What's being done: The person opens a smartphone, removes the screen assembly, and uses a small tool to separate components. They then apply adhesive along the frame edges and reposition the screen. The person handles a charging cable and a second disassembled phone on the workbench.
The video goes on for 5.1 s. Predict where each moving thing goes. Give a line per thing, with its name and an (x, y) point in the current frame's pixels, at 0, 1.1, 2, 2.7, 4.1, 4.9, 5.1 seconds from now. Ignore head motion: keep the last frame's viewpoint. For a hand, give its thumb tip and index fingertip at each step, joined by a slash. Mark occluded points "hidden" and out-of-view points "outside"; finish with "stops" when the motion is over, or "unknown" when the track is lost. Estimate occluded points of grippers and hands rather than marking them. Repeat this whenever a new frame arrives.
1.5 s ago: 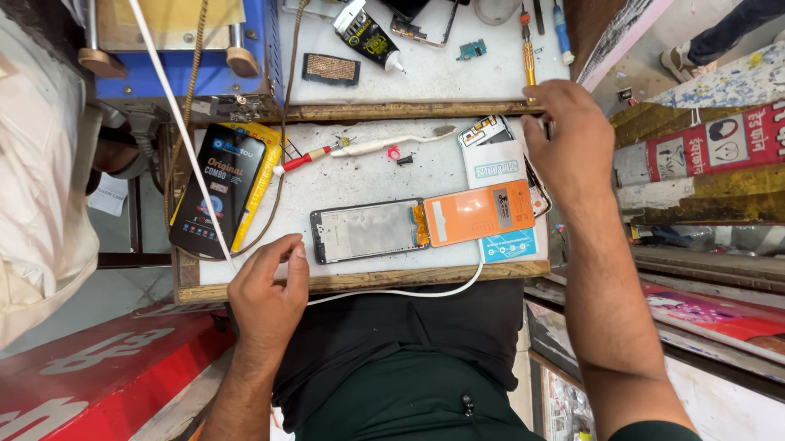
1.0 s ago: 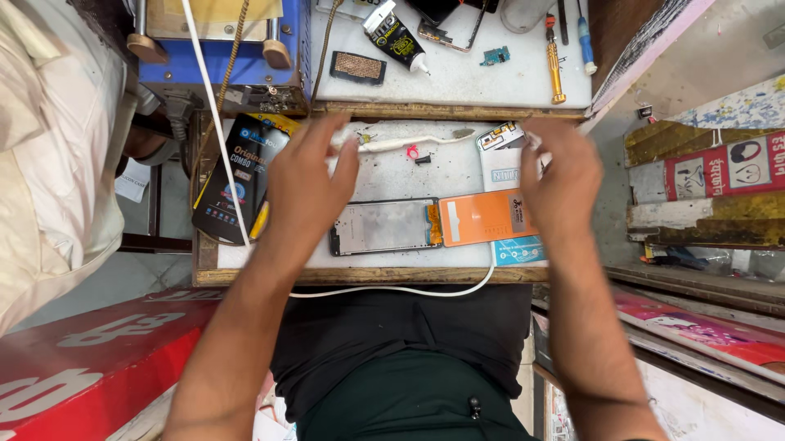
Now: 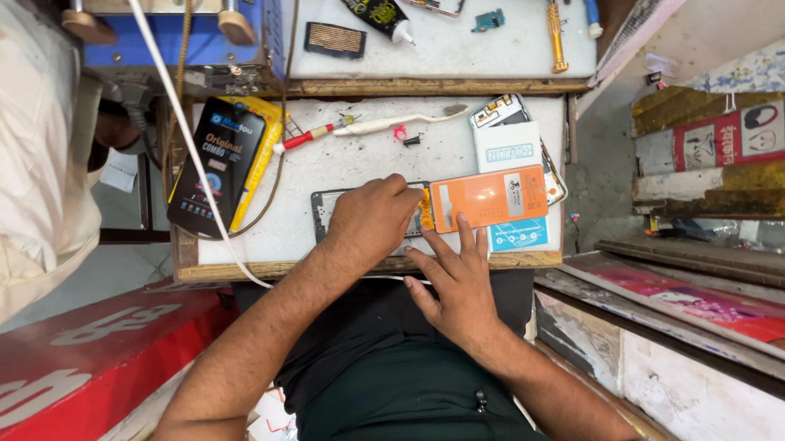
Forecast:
left hand: (410, 210)/(416, 197) (409, 239)/(410, 227) (332, 172)/(330, 158) (222, 79)/(212, 89) (407, 193)/(405, 191) stops
right hand: (408, 282)/(409, 252) (441, 255)/(427, 227) (416, 248)/(421, 211) (389, 270)/(405, 219) (386, 277)/(404, 224) (390, 276)/(406, 220) (392, 273)/(406, 219)

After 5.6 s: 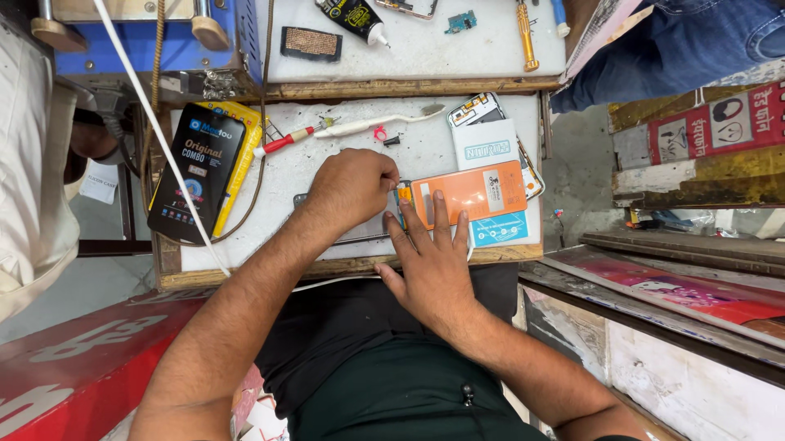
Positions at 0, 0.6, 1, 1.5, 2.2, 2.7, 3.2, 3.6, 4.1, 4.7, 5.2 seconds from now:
left hand: (387, 183)/(392, 184) (388, 168)/(388, 163) (376, 180)/(379, 173) (379, 195)/(377, 182) (387, 194)/(390, 187) stops
right hand: (380, 270)/(390, 218) (380, 250)/(387, 207) (383, 242)/(390, 200) (393, 259)/(407, 208) (389, 264)/(406, 213) stops

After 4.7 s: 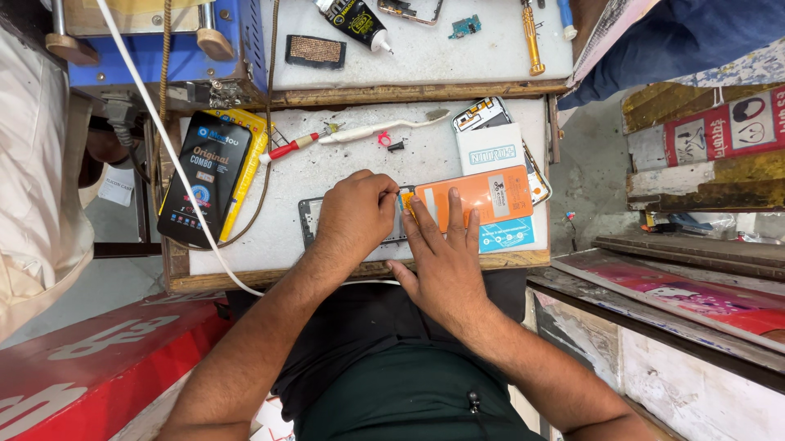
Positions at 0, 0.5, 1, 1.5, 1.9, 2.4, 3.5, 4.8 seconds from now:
thin blue adhesive backing strip: (400, 202) (399, 203) (399, 201) (402, 199) hidden hidden (310, 136) (342, 175)
left hand: (391, 197)/(391, 194) (392, 197)/(391, 194) (391, 196)/(390, 195) (395, 198)/(395, 195) (399, 204)/(399, 200) (395, 234)/(395, 229) (300, 133)/(293, 124) outside
right hand: (391, 268)/(408, 218) (392, 268)/(408, 218) (392, 267)/(409, 217) (392, 268)/(410, 217) (399, 265)/(412, 213) (413, 249)/(415, 205) (390, 290)/(378, 283) (385, 281)/(381, 275)

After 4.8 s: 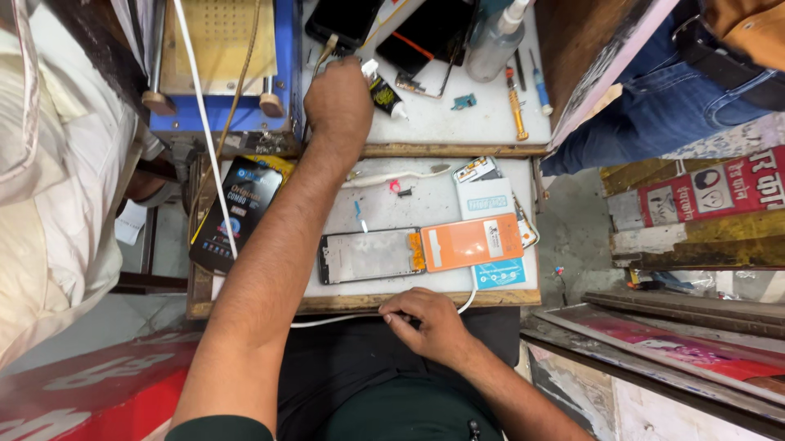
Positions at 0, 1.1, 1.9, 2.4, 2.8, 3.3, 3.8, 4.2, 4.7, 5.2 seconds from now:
black glue tube with white nozzle: (380, 92) (296, 320) (368, 182) (382, 186) (378, 235) (397, 244) (400, 244) (377, 254) (420, 289) (397, 295)
left hand: (374, 70)/(355, 62) (283, 285)/(305, 295) (350, 178)/(359, 171) (366, 178)/(375, 171) (371, 240)/(369, 221) (384, 252)/(389, 232) (384, 253)/(390, 232) (368, 257)/(383, 248) (406, 325)/(406, 304) (391, 309)/(377, 289)
right hand: (388, 318)/(385, 312) (386, 329)/(377, 314) (425, 282)/(429, 220) (418, 291)/(423, 239) (401, 313)/(401, 271) (385, 332)/(393, 276) (385, 333)/(393, 279) (396, 321)/(399, 286) (418, 306)/(418, 302) (402, 307)/(402, 301)

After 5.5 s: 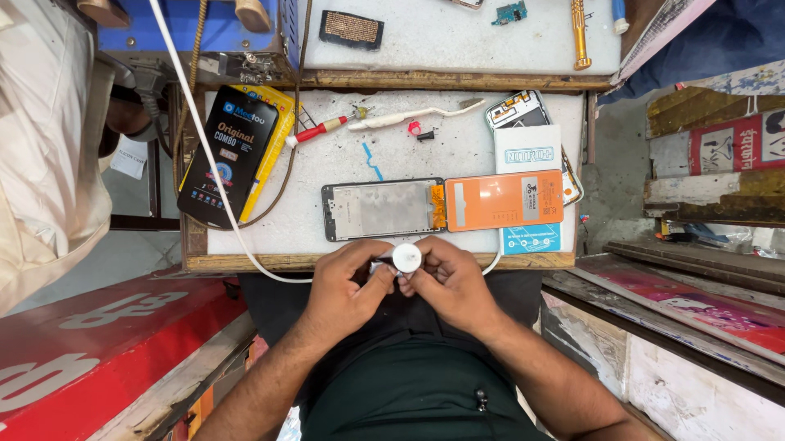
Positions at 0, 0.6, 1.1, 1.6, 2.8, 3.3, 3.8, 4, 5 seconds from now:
black glue tube with white nozzle: (399, 260) (383, 211) (419, 186) (419, 189) (410, 192) (400, 195) (391, 194) (388, 196) (293, 209)
left hand: (393, 268)/(394, 247) (379, 225)/(372, 205) (409, 199)/(405, 178) (409, 198)/(404, 180) (401, 203)/(395, 186) (393, 204)/(387, 189) (384, 203)/(377, 190) (380, 204)/(374, 191) (295, 212)/(281, 198)
right hand: (408, 271)/(404, 259) (394, 277)/(386, 251) (393, 276)/(394, 254) (392, 275)/(392, 253) (392, 274)/(391, 249) (389, 272)/(388, 247) stops

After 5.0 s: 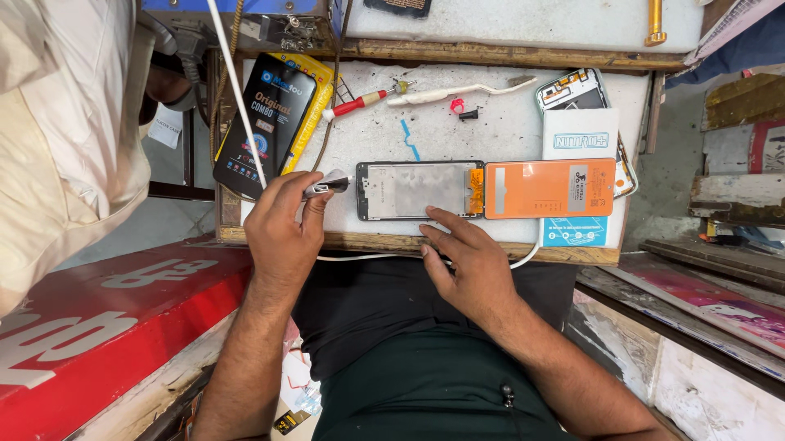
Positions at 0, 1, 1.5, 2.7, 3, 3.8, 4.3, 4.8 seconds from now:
black glue tube with white nozzle: (328, 185) (336, 180) (335, 178) (346, 170) (350, 171) (368, 171) (380, 172) (389, 173)
left hand: (329, 188)/(316, 173) (333, 187)/(322, 172) (332, 185)/(322, 169) (341, 176)/(333, 162) (344, 179)/(336, 162) (357, 179)/(354, 161) (365, 183)/(366, 163) (374, 184)/(376, 164)

